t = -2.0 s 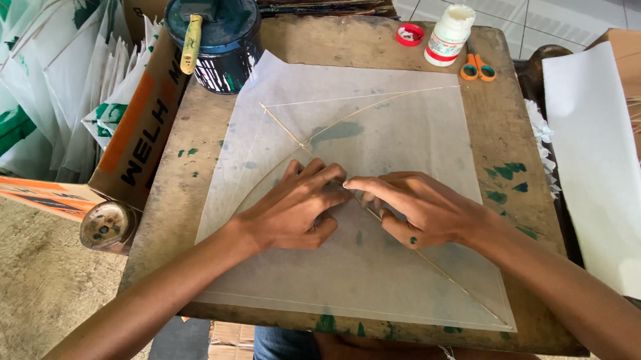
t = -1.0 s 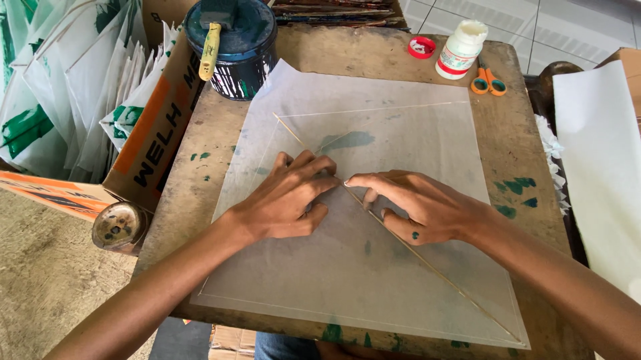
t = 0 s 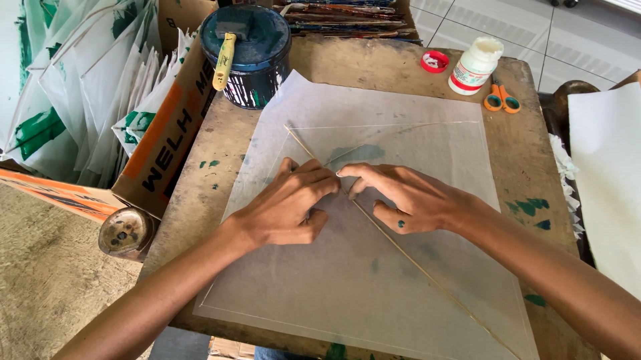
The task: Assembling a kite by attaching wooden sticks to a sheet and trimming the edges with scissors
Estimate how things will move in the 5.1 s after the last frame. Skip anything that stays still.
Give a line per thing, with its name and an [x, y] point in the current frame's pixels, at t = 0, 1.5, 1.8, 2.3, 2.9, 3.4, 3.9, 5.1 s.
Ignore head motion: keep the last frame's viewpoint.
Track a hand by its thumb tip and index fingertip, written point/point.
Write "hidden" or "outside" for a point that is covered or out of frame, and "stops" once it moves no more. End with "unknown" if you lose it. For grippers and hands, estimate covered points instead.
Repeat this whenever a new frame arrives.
bamboo kite frame with string: [373, 220] [367, 214] [365, 214] [364, 214] stops
left hand: [310, 213]/[337, 199] [300, 195]/[322, 176] [297, 190]/[322, 171] [290, 183]/[310, 154] [281, 174]/[302, 145] [276, 171]/[292, 138] [273, 165]/[288, 136] [269, 163]/[285, 133]
right hand: [382, 203]/[339, 171] [362, 186]/[324, 152] [354, 181]/[316, 148] [352, 180]/[321, 142] [347, 185]/[319, 141] [342, 182]/[312, 137] [337, 176]/[306, 130] [324, 167]/[297, 126]

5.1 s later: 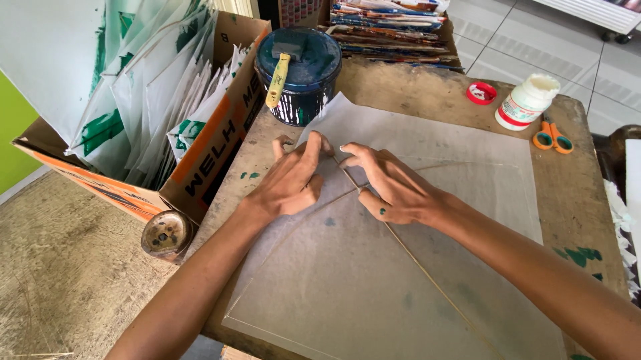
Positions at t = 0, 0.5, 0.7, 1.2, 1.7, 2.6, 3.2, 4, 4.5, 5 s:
bamboo kite frame with string: [399, 241] [397, 239] [396, 240] [398, 238] [400, 243] [413, 251] [397, 241] stops
left hand: [308, 181]/[326, 154] [307, 179]/[324, 149] [308, 180]/[324, 151] [309, 183]/[324, 155] [309, 184]/[329, 155] [352, 186]/[360, 169] [472, 203]/[485, 155] [499, 208]/[514, 165] [501, 208]/[523, 166] [501, 210]/[504, 167]
right hand: [364, 192]/[341, 149] [357, 186]/[338, 144] [358, 183]/[335, 141] [360, 185]/[338, 140] [382, 207]/[358, 164] [472, 203]/[472, 150] [544, 156]/[550, 126] [564, 150]/[567, 122] [570, 159]/[581, 125] [553, 160]/[559, 126]

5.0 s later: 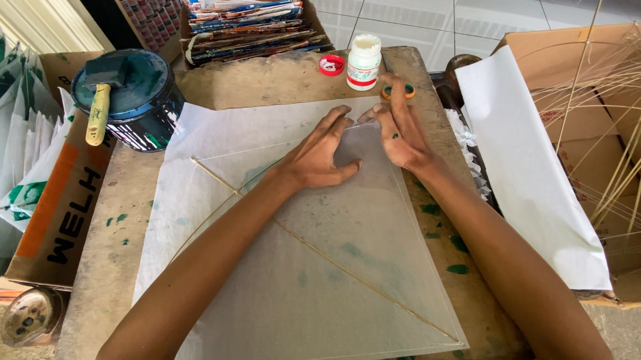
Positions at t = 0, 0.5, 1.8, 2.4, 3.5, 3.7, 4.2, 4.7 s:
right hand: [380, 108]/[375, 77] [377, 110]/[370, 79] [374, 113]/[365, 80] [377, 114]/[368, 82] [378, 125]/[370, 87] stops

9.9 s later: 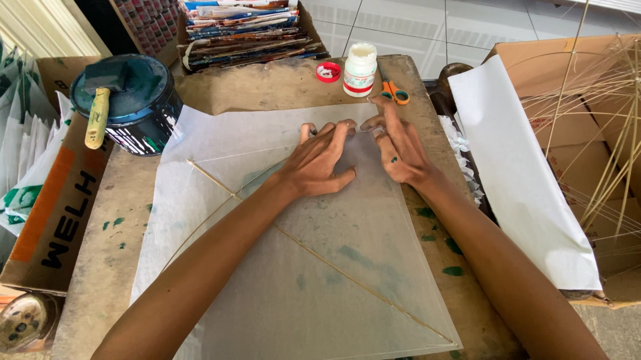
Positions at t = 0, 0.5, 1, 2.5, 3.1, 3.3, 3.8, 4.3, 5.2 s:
translucent white kite sheet: [288, 228] [288, 228] [288, 228] [284, 242] [301, 248] [300, 247] [314, 242] [314, 244] [301, 237]
bamboo kite frame with string: [275, 226] [277, 226] [288, 236] [292, 235] [304, 240] [300, 240] [311, 237] [306, 241] [301, 235]
left hand: [350, 169]/[353, 136] [352, 169]/[354, 135] [333, 149]/[334, 118] [215, 220]/[214, 213] [240, 209]/[246, 201] [254, 200]/[257, 193] [285, 189]/[289, 182] [198, 210]/[204, 202] [166, 254]/[139, 215]
right hand: [381, 131]/[370, 96] [384, 130]/[373, 96] [381, 136]/[370, 100] [271, 176]/[255, 168] [309, 181]/[290, 170] [319, 187]/[297, 174] [333, 193]/[316, 175] [285, 199]/[266, 185] [180, 228]/[157, 217]

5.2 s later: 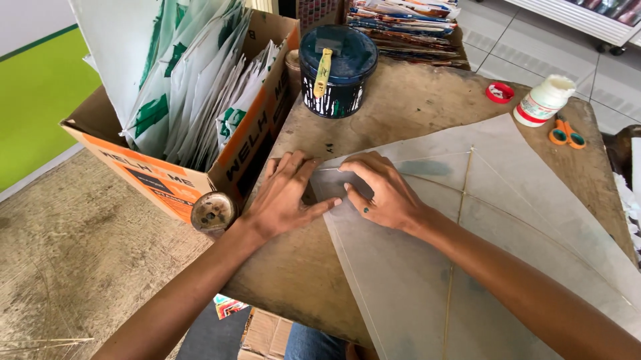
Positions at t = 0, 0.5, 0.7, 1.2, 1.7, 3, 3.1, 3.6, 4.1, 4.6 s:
left hand: [336, 203]/[322, 162] [336, 203]/[319, 168] [334, 205]/[316, 167] [333, 202]/[314, 166] [325, 198]/[315, 168] [305, 201]/[310, 175] [305, 202]/[310, 176] [306, 197]/[311, 175] [326, 203]/[314, 167] [328, 207]/[315, 169]
right hand: [349, 185]/[338, 169] [347, 187]/[335, 166] [347, 188]/[335, 164] [345, 189]/[330, 160] [349, 185]/[329, 157] [344, 193]/[324, 160] stops

